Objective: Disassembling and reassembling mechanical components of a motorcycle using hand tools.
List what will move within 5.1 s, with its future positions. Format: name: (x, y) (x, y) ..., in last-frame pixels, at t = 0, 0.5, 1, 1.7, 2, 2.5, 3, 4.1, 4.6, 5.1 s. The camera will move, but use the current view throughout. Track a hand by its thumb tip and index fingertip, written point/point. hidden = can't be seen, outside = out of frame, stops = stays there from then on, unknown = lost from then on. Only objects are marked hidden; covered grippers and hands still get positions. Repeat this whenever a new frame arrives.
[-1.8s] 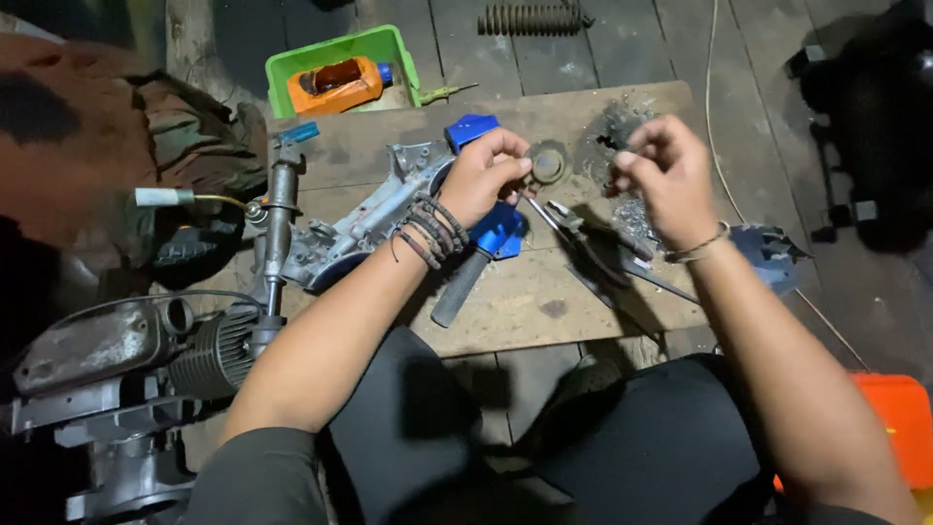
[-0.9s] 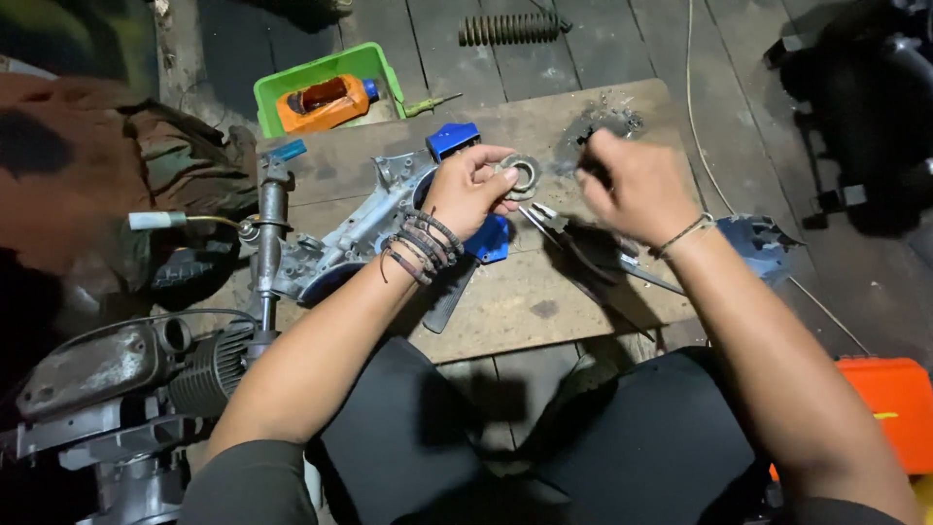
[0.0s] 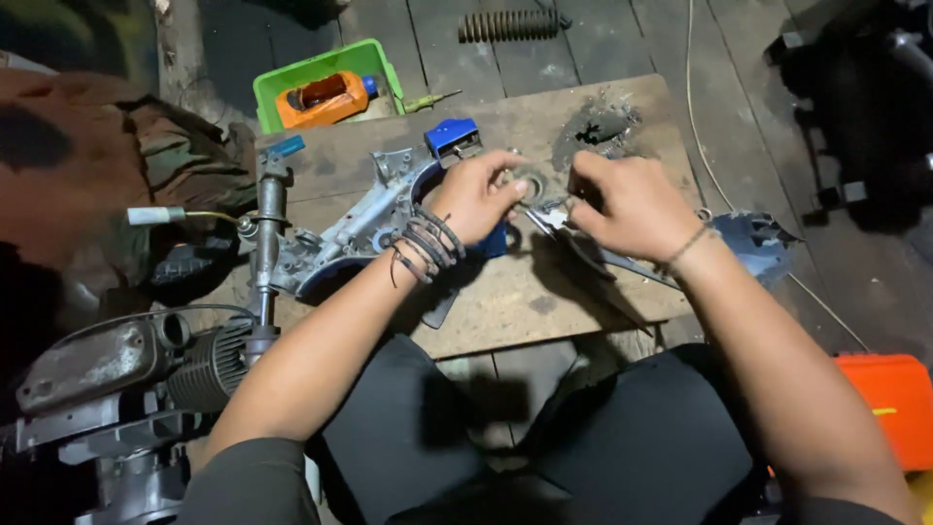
small dark metal hand tool: (566, 197) (611, 151) (569, 201) (577, 199) (597, 170) (570, 186) (606, 144) (584, 192) (621, 144) (619, 148)
left hand: (525, 187)/(528, 162) (520, 195)/(526, 176) (523, 187)/(530, 167) (524, 184)/(532, 165) (511, 171)/(518, 151) (522, 179)/(526, 154) (518, 170)/(521, 146) (528, 186)/(534, 161) (523, 183)/(530, 160) (530, 193)/(538, 169)
right hand: (574, 211)/(584, 188) (603, 177)/(619, 156) (574, 215)/(583, 192) (578, 212)/(585, 194) (591, 199)/(600, 177) (582, 195)/(595, 179) (612, 169)/(632, 151) (577, 205)/(595, 190) (607, 164)/(631, 152) (608, 164)/(634, 150)

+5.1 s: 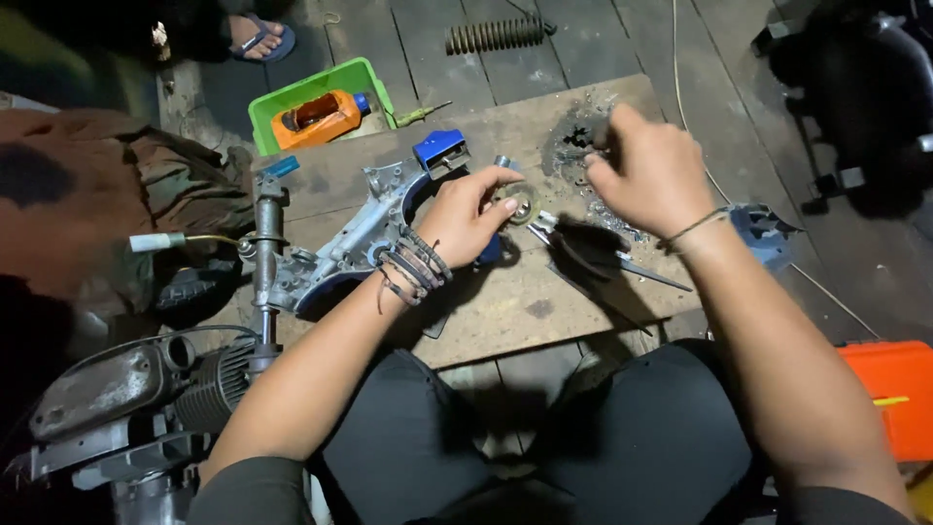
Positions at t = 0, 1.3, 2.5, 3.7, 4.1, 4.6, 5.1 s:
brass-colored metal ring part: (516, 203) (517, 210) (507, 188) (499, 174) (504, 183) (507, 185) (512, 191)
small dark metal hand tool: (598, 149) (592, 156) (566, 195) (576, 170) (588, 168) (563, 186) (564, 178)
left hand: (512, 199)/(519, 174) (508, 200)/(517, 178) (506, 195)/(507, 165) (496, 183)/(497, 153) (505, 187)/(508, 159) (503, 183)/(510, 155) (508, 196)/(512, 164)
right hand: (588, 166)/(613, 150) (580, 166)/(599, 155) (565, 211)/(579, 195) (568, 195)/(578, 178) (578, 193)/(588, 173) (565, 204)/(571, 184) (566, 192)/(574, 179)

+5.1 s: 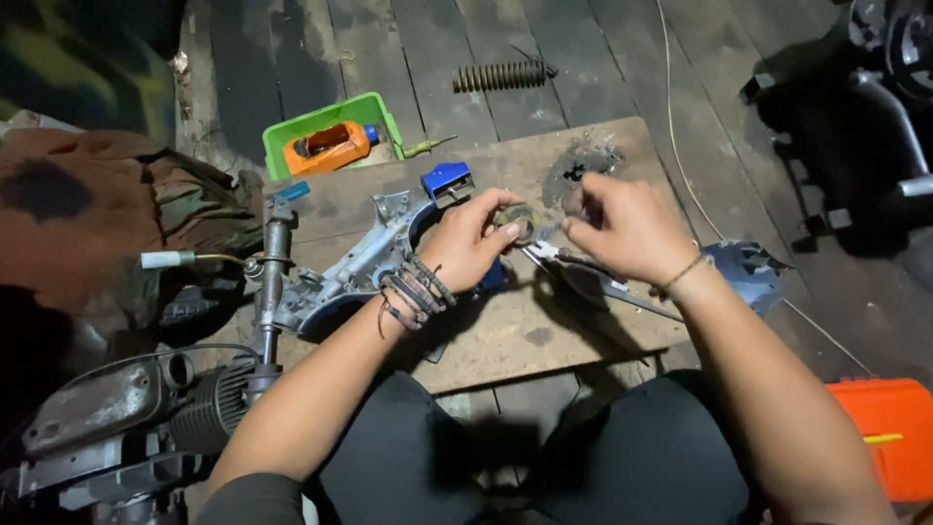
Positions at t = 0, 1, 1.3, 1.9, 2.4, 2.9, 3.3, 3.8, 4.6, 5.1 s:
brass-colored metal ring part: (516, 223) (506, 220) (511, 212) (525, 193) (494, 180) (512, 214) (512, 222) (516, 233) (503, 221) (517, 226)
small dark metal hand tool: (566, 213) (577, 188) (581, 180) (573, 193) (568, 187) (594, 199) (593, 214) (565, 229) (585, 217) (591, 166)
left hand: (512, 228)/(517, 198) (497, 218)/(504, 195) (501, 214)/(508, 190) (518, 203)/(513, 174) (486, 181)/(495, 183) (506, 214)/(509, 204) (507, 217)/(510, 208) (516, 230)/(522, 222) (502, 220)/(508, 210) (511, 222)/(516, 213)
right hand: (567, 226)/(575, 214) (572, 207)/(586, 195) (569, 189)/(583, 162) (542, 193)/(548, 191) (570, 187)/(561, 195) (595, 212)/(597, 207) (584, 218)/(589, 218) (569, 237)/(572, 229) (585, 231)/(588, 220) (595, 168)/(586, 171)

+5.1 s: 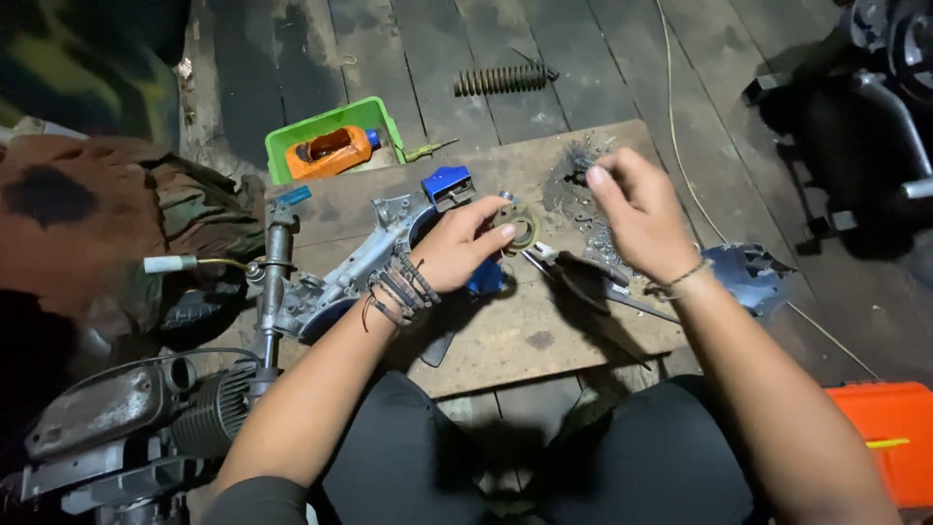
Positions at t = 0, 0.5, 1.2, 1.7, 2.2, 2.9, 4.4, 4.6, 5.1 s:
brass-colored metal ring part: (518, 229) (516, 221) (497, 194) (504, 207) (512, 223) (508, 212) (518, 226) (509, 229) (512, 235)
small dark metal hand tool: (592, 169) (570, 198) (572, 193) (582, 211) (569, 214) (568, 224) (557, 230) (593, 206) (580, 227)
left hand: (512, 226)/(517, 216) (513, 214)/(520, 204) (499, 198)/(502, 177) (502, 211)/(507, 184) (513, 228)/(520, 207) (509, 213)/(514, 197) (511, 228)/(515, 211) (511, 232)/(513, 219) (512, 236)/(516, 228)
right hand: (595, 171)/(587, 174) (540, 225)/(559, 207) (569, 197)/(571, 209) (573, 218)/(581, 210) (565, 225)/(576, 214) (569, 233)/(574, 227) (564, 235)/(577, 230) (588, 218)/(601, 215) (582, 236)/(595, 231)

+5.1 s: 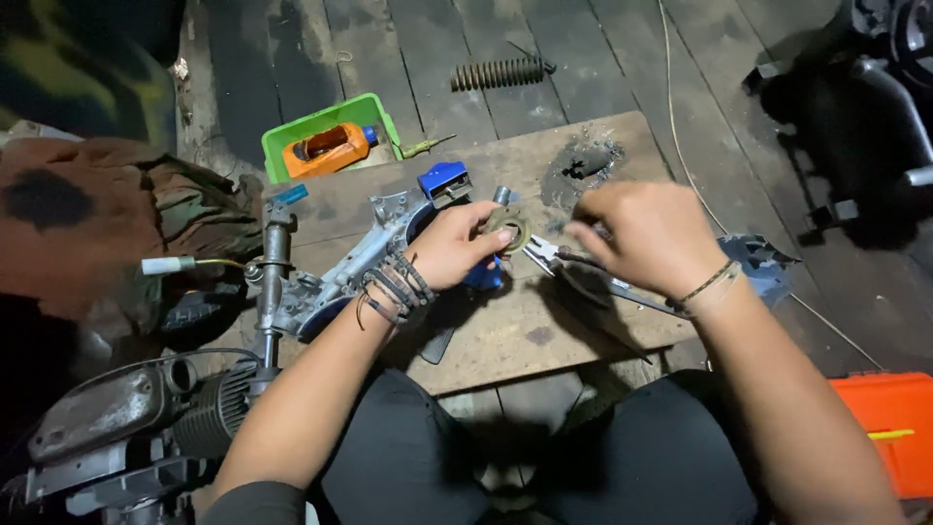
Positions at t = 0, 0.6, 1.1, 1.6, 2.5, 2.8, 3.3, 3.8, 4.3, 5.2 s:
brass-colored metal ring part: (509, 230) (511, 251) (519, 266) (508, 238) (507, 203) (496, 197) (503, 204) (514, 233) (520, 243) (503, 216)
small dark metal hand tool: (577, 222) (544, 235) (570, 191) (594, 173) (561, 187) (565, 193) (566, 207) (561, 212) (583, 188) (574, 197)
left hand: (508, 232)/(513, 223) (509, 258)/(514, 250) (516, 271)/(525, 265) (512, 241)/(513, 239) (514, 211)/(517, 219) (497, 199)/(503, 212) (508, 205)/(504, 227) (522, 237)/(507, 254) (528, 245)/(513, 264) (506, 219)/(496, 234)
right hand: (579, 231)/(593, 225) (555, 239)/(565, 232) (581, 201)/(590, 198) (589, 185)/(607, 180) (541, 200)/(545, 200) (559, 196)/(560, 198) (564, 217)/(585, 217) (565, 215)/(580, 214) (582, 198)/(604, 196) (572, 211)/(588, 205)

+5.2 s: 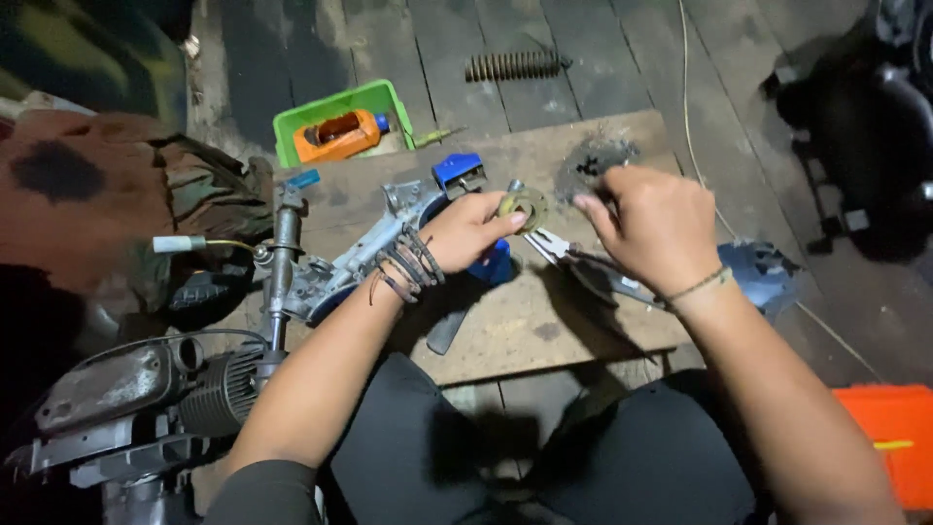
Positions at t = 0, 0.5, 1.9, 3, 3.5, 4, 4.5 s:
brass-colored metal ring part: (519, 210) (530, 208) (540, 218) (536, 225) (531, 212) stops
small dark metal hand tool: (592, 194) (567, 217) (600, 168) (557, 204) (586, 183) (580, 186) (552, 212)
left hand: (522, 213)/(511, 227) (528, 216)/(532, 222) (544, 227)/(537, 238) (539, 235)/(520, 245) (531, 226)/(514, 233) (534, 235)/(516, 232) (533, 236)/(513, 231)
right hand: (590, 208)/(606, 202) (575, 221)/(584, 216) (613, 180)/(612, 167) (571, 206)/(571, 206) (600, 188)/(603, 187) (593, 196)/(594, 185) (572, 209)/(574, 205)

